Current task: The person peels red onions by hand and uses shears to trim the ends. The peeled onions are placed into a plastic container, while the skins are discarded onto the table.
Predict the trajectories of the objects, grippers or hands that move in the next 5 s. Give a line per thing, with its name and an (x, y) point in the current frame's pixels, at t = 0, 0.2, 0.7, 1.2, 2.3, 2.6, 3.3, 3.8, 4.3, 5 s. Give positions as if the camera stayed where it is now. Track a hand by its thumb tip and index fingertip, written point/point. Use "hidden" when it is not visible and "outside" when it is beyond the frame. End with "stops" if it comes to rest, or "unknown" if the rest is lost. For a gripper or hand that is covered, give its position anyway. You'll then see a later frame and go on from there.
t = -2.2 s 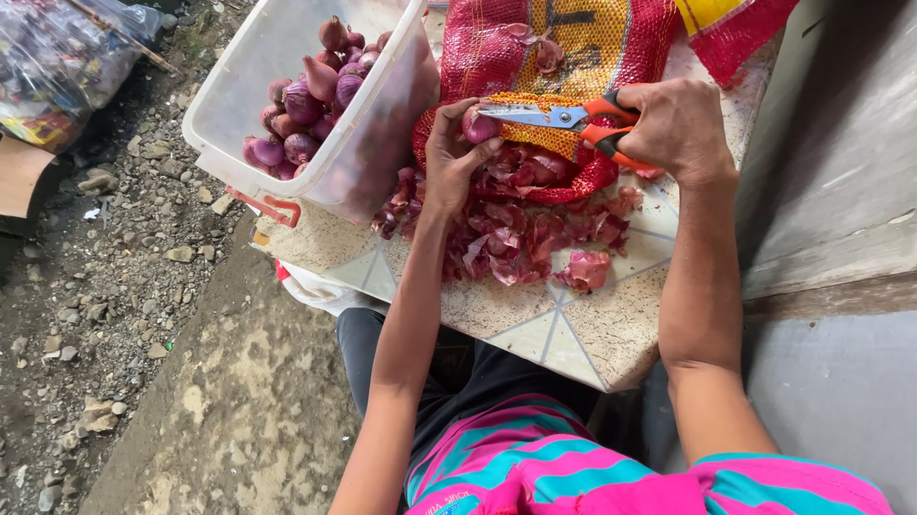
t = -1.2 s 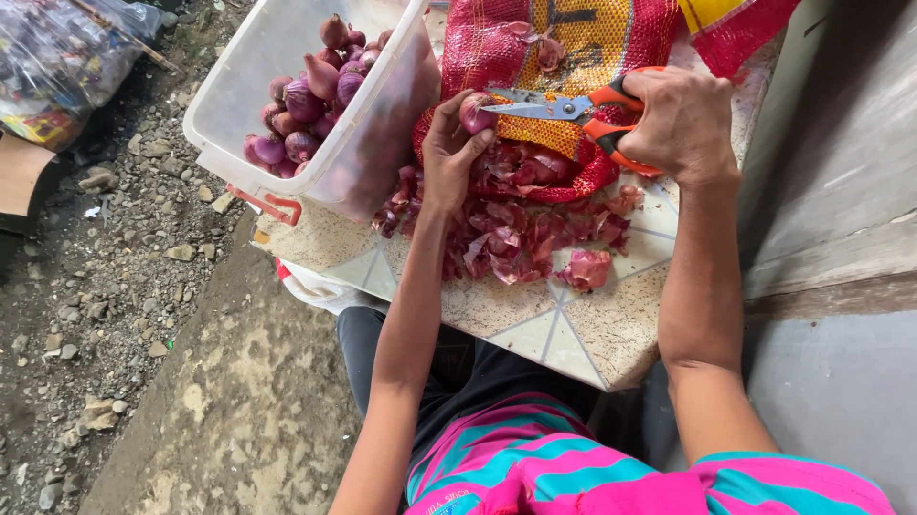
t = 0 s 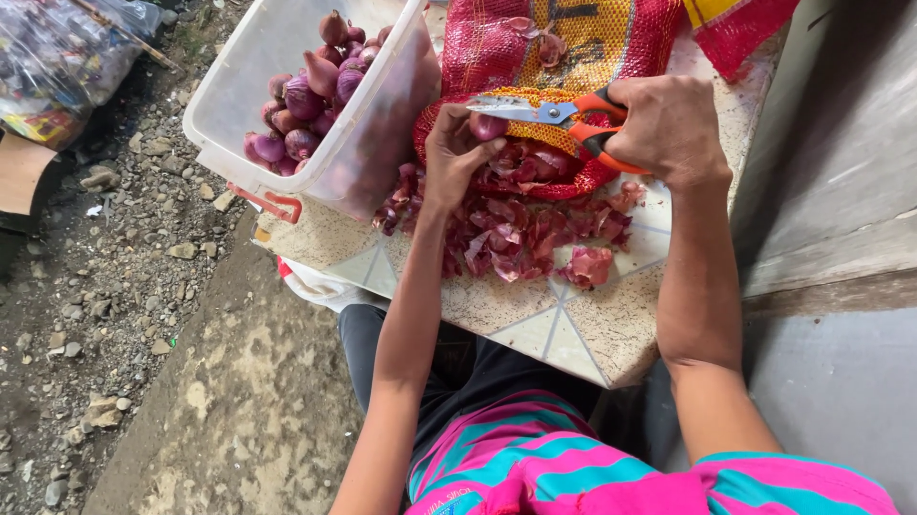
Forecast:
small round red onion: (487, 123) (481, 120) (478, 119) stops
left hand: (502, 143)/(479, 115) (499, 140)/(468, 113) (496, 139)/(464, 112) (495, 137)/(463, 113) (494, 135)/(469, 105) (498, 139)/(469, 105) (497, 136)/(474, 99) (492, 133)/(464, 87) (498, 139)/(467, 99) (496, 138)/(464, 101)
right hand: (574, 123)/(588, 109) (585, 120)/(610, 115) (579, 125)/(634, 129) (579, 130)/(621, 130) (577, 134)/(600, 121) (575, 132)/(613, 125) (619, 112)/(630, 112) (589, 117)/(622, 114) (581, 117)/(625, 113) (608, 119)/(632, 116)

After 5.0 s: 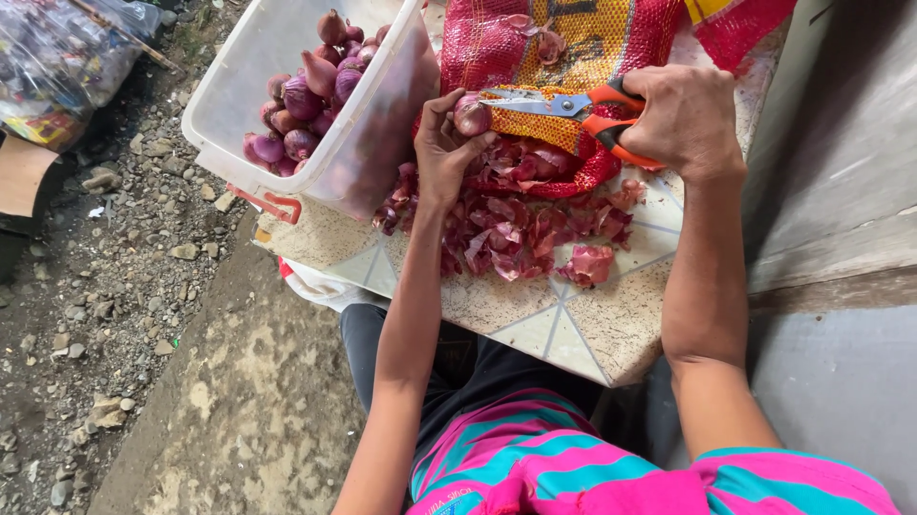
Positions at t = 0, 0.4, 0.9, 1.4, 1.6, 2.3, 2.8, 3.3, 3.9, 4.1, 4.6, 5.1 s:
small round red onion: (471, 114) (477, 117) (474, 121) (475, 120) (468, 111) (479, 115) (476, 111) (470, 110) (470, 112) (466, 113) (473, 119) (492, 130)
left hand: (494, 135)/(462, 98) (497, 139)/(467, 99) (503, 137)/(465, 101) (500, 134)/(464, 101) (486, 127)/(464, 91) (466, 126)/(474, 90) (473, 129)/(469, 88) (483, 135)/(456, 98) (484, 137)/(454, 100) (483, 135)/(454, 98) (496, 139)/(473, 92) (514, 150)/(497, 98)
right hand: (608, 116)/(631, 112) (582, 126)/(632, 133) (571, 127)/(614, 130) (579, 118)/(623, 114) (595, 111)/(617, 101) (584, 119)/(620, 118) (620, 100)/(641, 111) (580, 121)/(627, 119) (626, 103)/(640, 111) (628, 108)/(643, 111) (580, 128)/(623, 122) (574, 132)/(599, 113)

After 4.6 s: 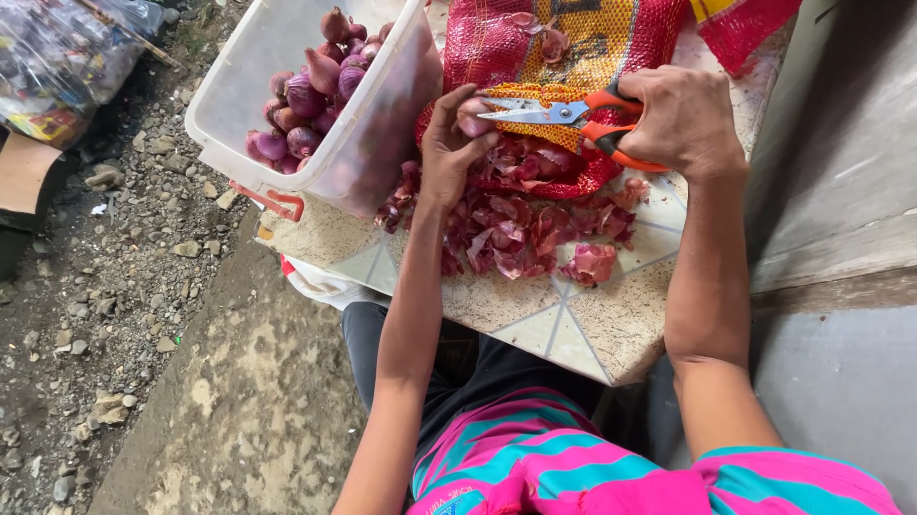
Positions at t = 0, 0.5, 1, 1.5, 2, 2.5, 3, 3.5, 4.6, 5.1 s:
small round red onion: (476, 117) (495, 128) (490, 127) (489, 128) (485, 123) (485, 120) (488, 122) (494, 123) (476, 98) (467, 99)
left hand: (498, 138)/(476, 91) (517, 149)/(500, 96) (512, 147)/(495, 97) (512, 147)/(494, 92) (506, 141)/(489, 93) (504, 138)/(489, 93) (506, 140)/(489, 97) (506, 139)/(493, 99) (456, 101)/(475, 75) (449, 102)/(462, 86)
right hand: (583, 127)/(627, 121) (578, 131)/(603, 112) (585, 124)/(608, 111) (576, 133)/(602, 119) (602, 110)/(631, 113) (573, 126)/(597, 111) (574, 123)/(606, 103) (574, 133)/(587, 102) (584, 116)/(617, 103) (587, 134)/(606, 91)

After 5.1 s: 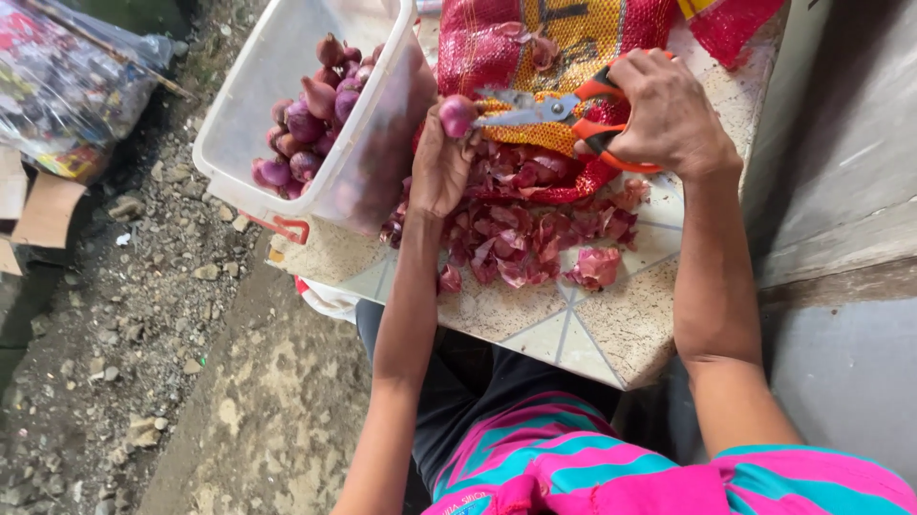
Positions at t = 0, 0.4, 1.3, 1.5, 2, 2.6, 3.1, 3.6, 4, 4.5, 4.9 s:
orange-handled shears: (575, 110) (574, 119) (561, 125) (564, 125) (560, 125) (559, 130) (559, 128) (567, 102) (557, 122) stops
small round red onion: (457, 116) (482, 138) (472, 142) (478, 145) (480, 149) (479, 148) (476, 134) (475, 131) (466, 130) stops
left hand: (439, 120)/(451, 103) (468, 139)/(480, 117) (508, 163)/(490, 113) (515, 167)/(500, 118) (514, 164)/(496, 119) (495, 148)/(493, 118) (492, 152)/(481, 102) (481, 140)/(477, 100) (484, 145)/(469, 101) (478, 144)/(470, 109) (476, 142)/(468, 107)
right hand: (576, 142)/(593, 99) (579, 137)/(600, 103) (582, 137)/(591, 116) (609, 123)/(600, 114) (580, 144)/(592, 119) (574, 151)/(596, 138) (554, 159)/(593, 126) (605, 102)/(611, 102) (558, 138)/(577, 115) (583, 120)/(592, 108) (571, 124)/(580, 104)

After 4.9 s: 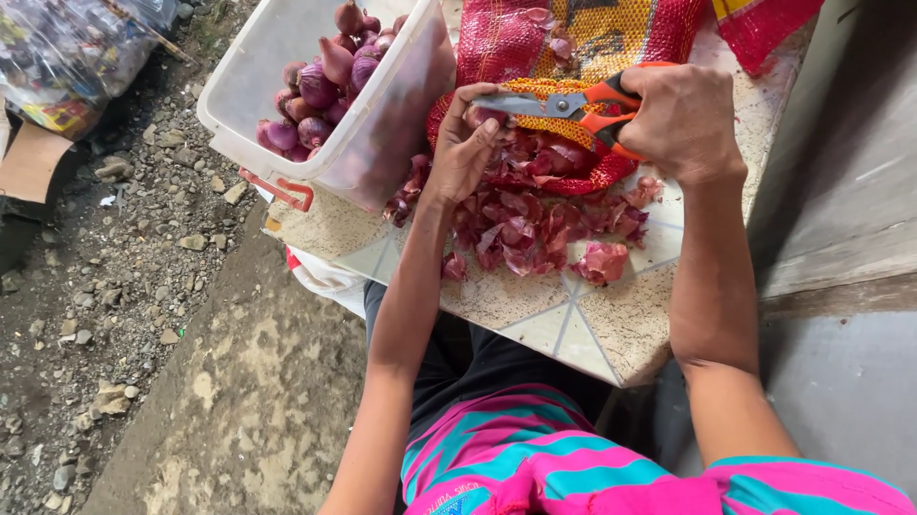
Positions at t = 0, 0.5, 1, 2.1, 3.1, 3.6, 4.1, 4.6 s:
left hand: (497, 125)/(493, 88) (499, 130)/(502, 85) (496, 129)/(486, 99) (477, 115)/(491, 78) (483, 121)/(479, 103) (486, 120)/(477, 68) (486, 120)/(479, 66) (484, 121)/(478, 87)
right hand: (595, 117)/(606, 98) (585, 125)/(609, 109) (584, 141)/(636, 134) (609, 111)/(625, 96) (594, 113)/(625, 98) (588, 120)/(610, 86) (593, 110)/(623, 99) (634, 95)/(641, 95)

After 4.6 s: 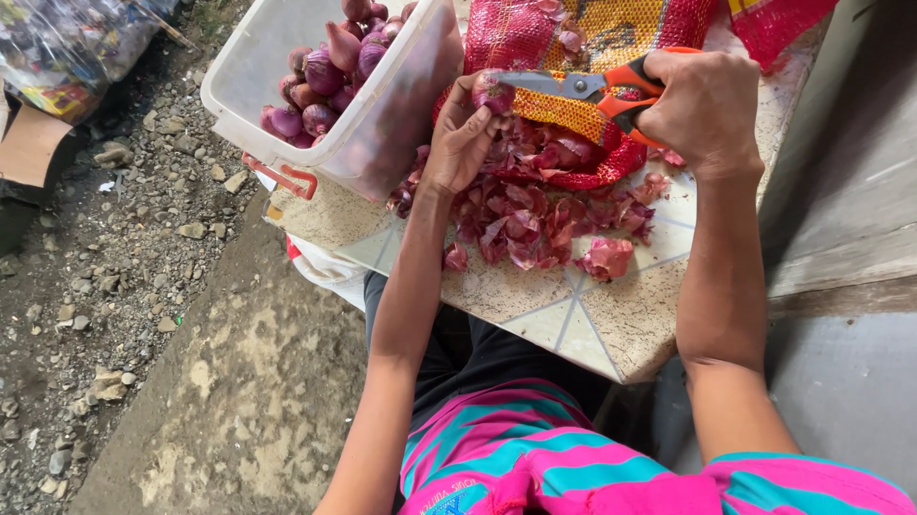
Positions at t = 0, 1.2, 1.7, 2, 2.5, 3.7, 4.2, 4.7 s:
orange-handled shears: (599, 90) (603, 92) (598, 94) (597, 96) (598, 97) (645, 34) (645, 44) (645, 42)
small round red onion: (493, 93) (493, 98) (498, 102) (505, 106) (512, 106) hidden hidden hidden
left hand: (491, 113)/(486, 79) (495, 115)/(486, 77) (497, 115)/(496, 72) (494, 120)/(499, 82) (499, 122)/(506, 78) (371, 32)/(354, 13) (381, 28)/(359, 12) (437, 1)/(443, 16)
right hand: (644, 91)/(651, 91) (607, 104)/(624, 80) (599, 107)/(618, 81) (598, 109)/(619, 88) (597, 113)/(616, 83) (679, 60)/(689, 60) (678, 67)/(677, 50) (671, 61)/(671, 41)

